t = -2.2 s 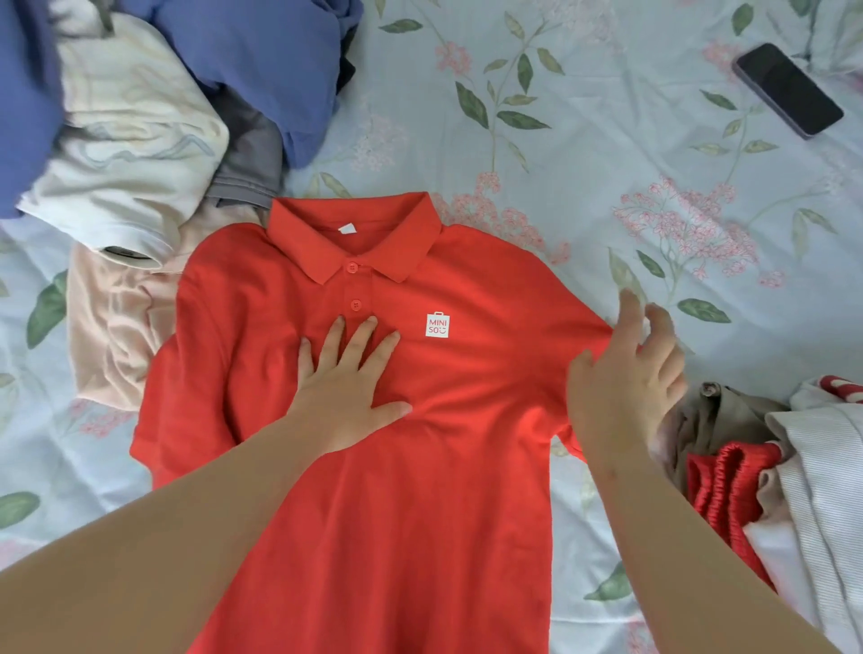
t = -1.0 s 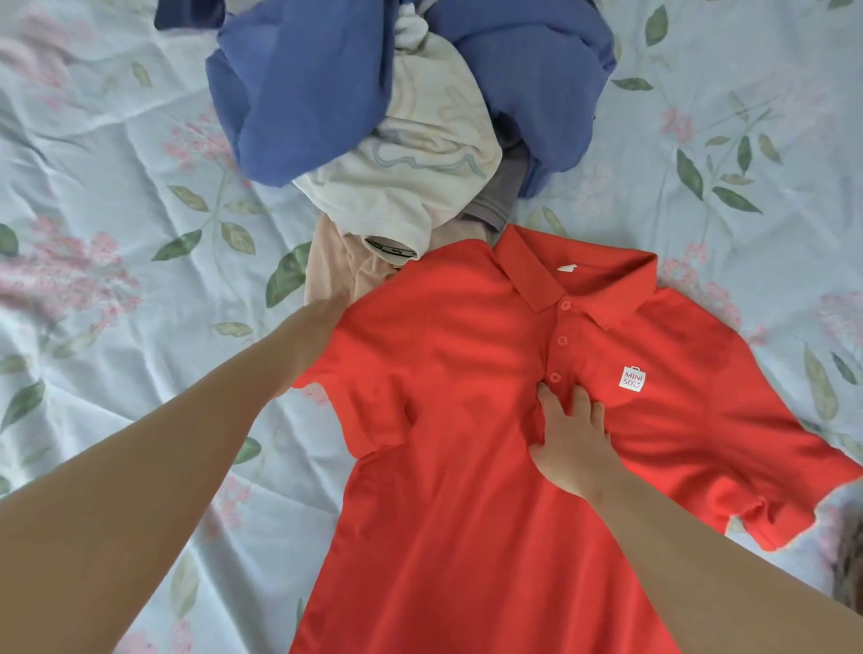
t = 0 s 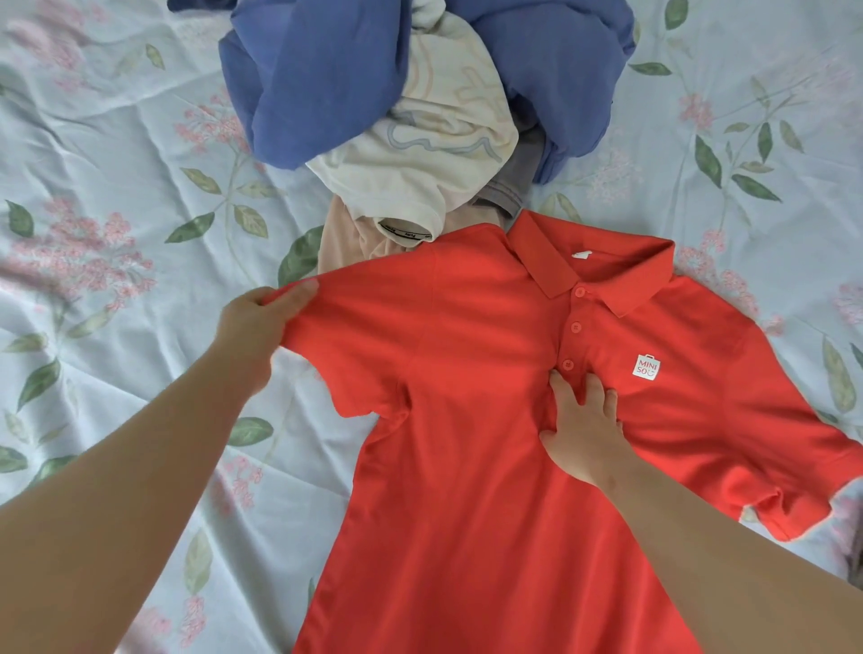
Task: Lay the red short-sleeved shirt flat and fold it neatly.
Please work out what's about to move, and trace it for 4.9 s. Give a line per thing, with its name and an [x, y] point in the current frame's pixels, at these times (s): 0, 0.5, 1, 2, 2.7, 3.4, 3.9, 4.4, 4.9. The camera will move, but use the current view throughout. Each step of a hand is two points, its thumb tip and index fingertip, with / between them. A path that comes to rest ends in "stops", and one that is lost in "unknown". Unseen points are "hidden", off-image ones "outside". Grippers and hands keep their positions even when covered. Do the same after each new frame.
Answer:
red polo shirt: [519, 492] [515, 500] [564, 504] [569, 499] [635, 568] [709, 599] [529, 493] [532, 523] [534, 590]
left hand: [308, 280]/[301, 294] [309, 308]/[312, 308] [516, 339]/[501, 307] [554, 416]/[562, 377] [728, 419]/[685, 367] [775, 412]/[800, 371] [488, 353]/[502, 309] [542, 400]/[499, 349] [474, 566]/[468, 544]
right hand: [544, 423]/[554, 365] [544, 424]/[552, 365] [662, 433]/[663, 403] [679, 434]/[688, 387] [709, 525]/[735, 556] [846, 567]/outside [530, 550]/[525, 502] [538, 611]/[546, 605] outside

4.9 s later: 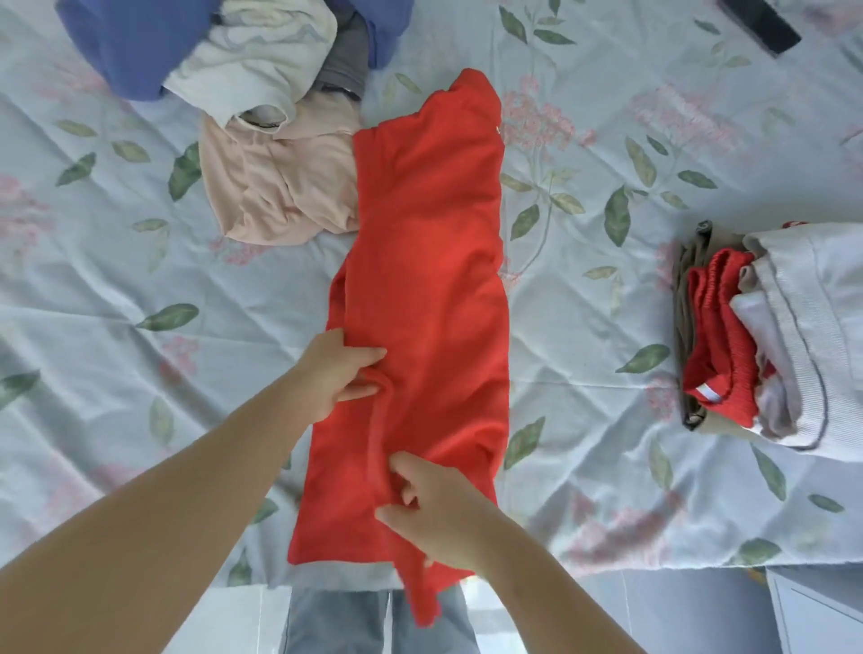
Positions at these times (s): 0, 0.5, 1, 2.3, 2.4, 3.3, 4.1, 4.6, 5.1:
red polo shirt: [425, 337] [415, 328] [413, 334] [424, 333] [423, 339] [433, 350] [442, 352] [431, 232] [437, 251]
left hand: [385, 348]/[380, 339] [341, 477]/[332, 475] [322, 431]/[318, 444] [322, 517]/[323, 518] [343, 502]/[332, 513] [352, 516]/[346, 518] [334, 474]/[346, 473] [341, 164]/[337, 151] [389, 314]/[365, 301]
right hand: [376, 504]/[382, 492] [450, 570]/[463, 505] [404, 523]/[460, 456] [517, 555]/[500, 555] [505, 523]/[512, 523] [511, 551]/[515, 556] [561, 512]/[557, 496] [575, 194]/[604, 177] [500, 334]/[498, 319]

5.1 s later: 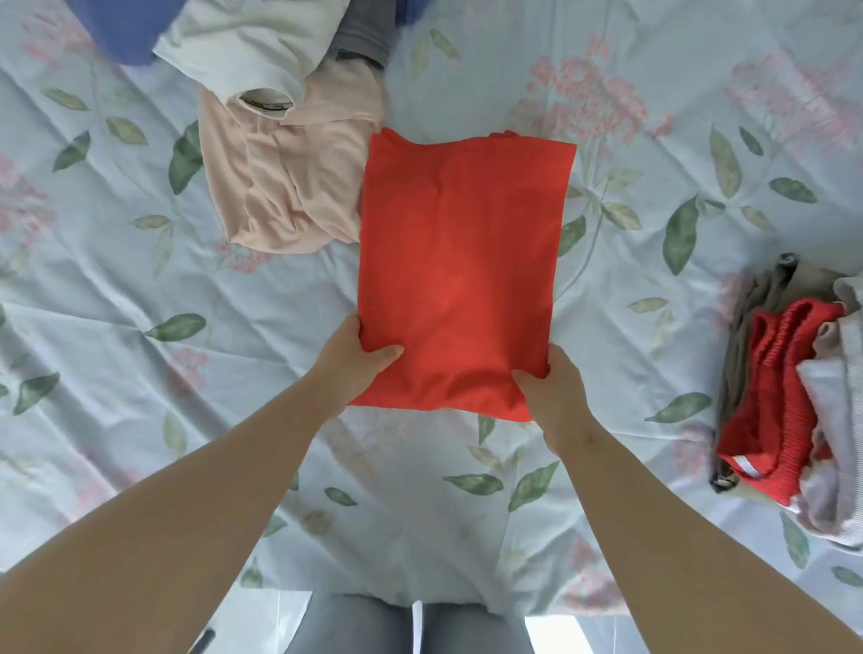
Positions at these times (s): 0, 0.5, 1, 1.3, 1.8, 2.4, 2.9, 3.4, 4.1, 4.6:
red polo shirt: [458, 276] [462, 378] [474, 344] [466, 363] [491, 344] [483, 451] [500, 460] [493, 490] [477, 473] [560, 527]
left hand: [400, 342]/[377, 319] [410, 316]/[383, 307] [397, 220]/[396, 214] [422, 330]/[383, 330] [413, 321]/[421, 309] [421, 485]/[408, 455] [422, 445]/[409, 428] [407, 457]/[404, 459] [417, 400]/[395, 409] [502, 395]/[493, 401]
right hand: [519, 373]/[520, 354] [533, 350]/[544, 348] [588, 244]/[592, 232] [521, 359]/[534, 356] [580, 341]/[554, 320] [553, 520]/[539, 478] [553, 479]/[558, 444] [545, 495]/[547, 471] [565, 427]/[552, 455] [676, 498]/[637, 488]

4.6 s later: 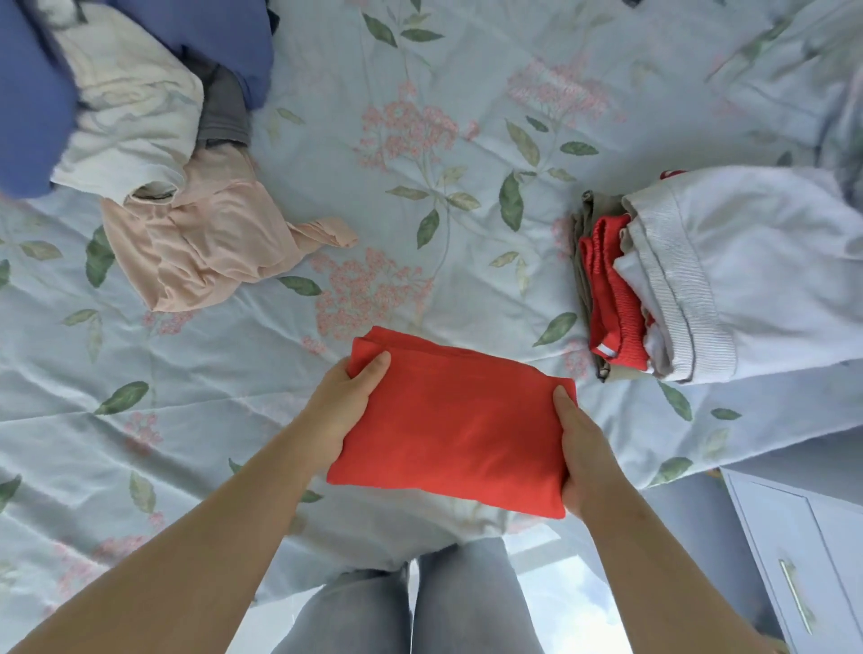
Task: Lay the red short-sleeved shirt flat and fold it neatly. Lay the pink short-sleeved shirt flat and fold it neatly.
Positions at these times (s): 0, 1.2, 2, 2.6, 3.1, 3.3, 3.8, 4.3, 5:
red polo shirt: [456, 425] [795, 272] [711, 241] stops
pink short-sleeved shirt: [202, 236] [202, 236] [202, 236] [202, 236] [190, 221] [140, 205] [56, 436] outside [13, 395]
left hand: [390, 347]/[393, 360] [702, 305]/[706, 268] [403, 326]/[395, 302] [216, 315]/[216, 292] [160, 280]/[143, 277] [70, 224]/[31, 214] unknown
right hand: [550, 385]/[532, 394] [763, 289]/[794, 255] [499, 308]/[496, 285] [307, 324]/[310, 308] [281, 311]/[283, 294] [235, 280]/[231, 258] outside outside outside

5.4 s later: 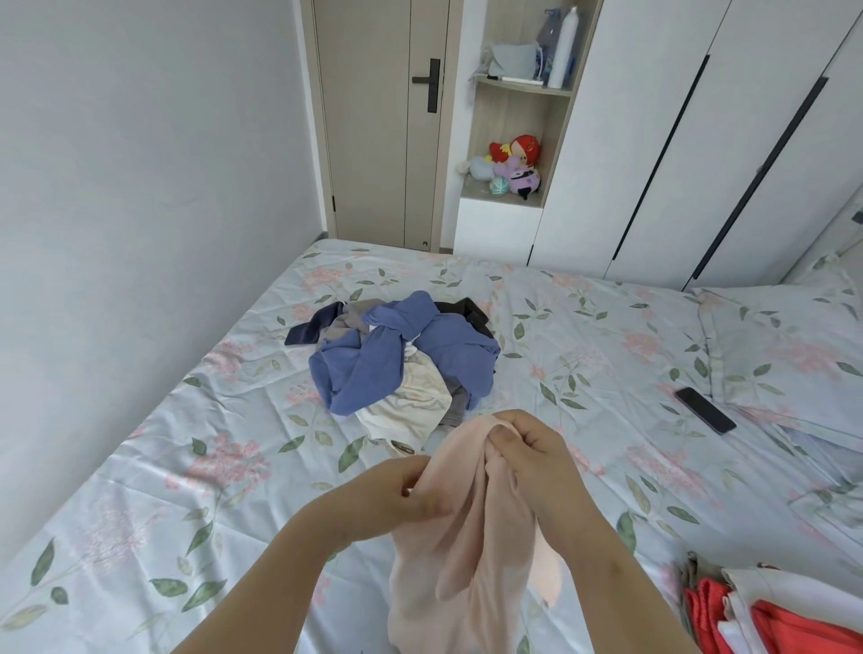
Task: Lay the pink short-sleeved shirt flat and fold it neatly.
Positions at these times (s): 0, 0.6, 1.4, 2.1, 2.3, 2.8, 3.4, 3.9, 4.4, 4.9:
pink short-sleeved shirt: [465, 539] [417, 496] [461, 540] [430, 526] [434, 536] [438, 528] [428, 450] [477, 454] [440, 450] [448, 462]
left hand: [458, 501]/[452, 488] [360, 376]/[370, 390] [461, 462]/[458, 442] [424, 419]/[424, 423] [464, 424]/[455, 407] [447, 379]/[451, 402] [379, 277]/[374, 309] [468, 365]/[467, 338] [445, 298]/[445, 296] [421, 347]/[440, 361]
right hand: [490, 429]/[476, 432] [511, 435]/[500, 430] [517, 413]/[513, 408] [468, 441]/[476, 420] [488, 419]/[492, 411] [446, 452]/[455, 406] [470, 375]/[498, 385] [511, 298]/[484, 311] [467, 375]/[456, 368] [515, 356]/[532, 349]

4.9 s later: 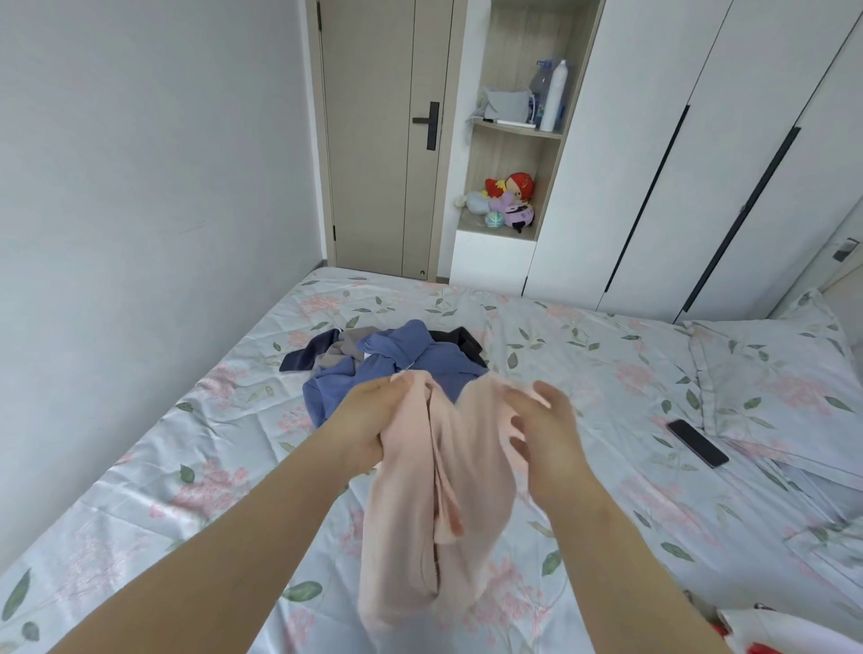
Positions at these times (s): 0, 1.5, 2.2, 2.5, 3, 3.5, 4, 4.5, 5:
pink short-sleeved shirt: [434, 492] [409, 537] [435, 523] [429, 524] [428, 546] [436, 545] [441, 518] [451, 538] [438, 556]
left hand: [410, 377]/[428, 390] [445, 370]/[453, 366] [412, 411]/[401, 422] [456, 435]/[454, 408] [437, 429]/[440, 442] [423, 431]/[433, 434] [331, 393]/[341, 387] [343, 463]/[359, 444] [340, 393]/[303, 389]
right hand: [499, 387]/[517, 380] [444, 432]/[434, 432] [539, 412]/[535, 401] [478, 417]/[477, 426] [464, 463]/[453, 446] [497, 446]/[479, 443] [595, 430]/[571, 392] [574, 420]/[582, 409] [656, 411]/[646, 415]

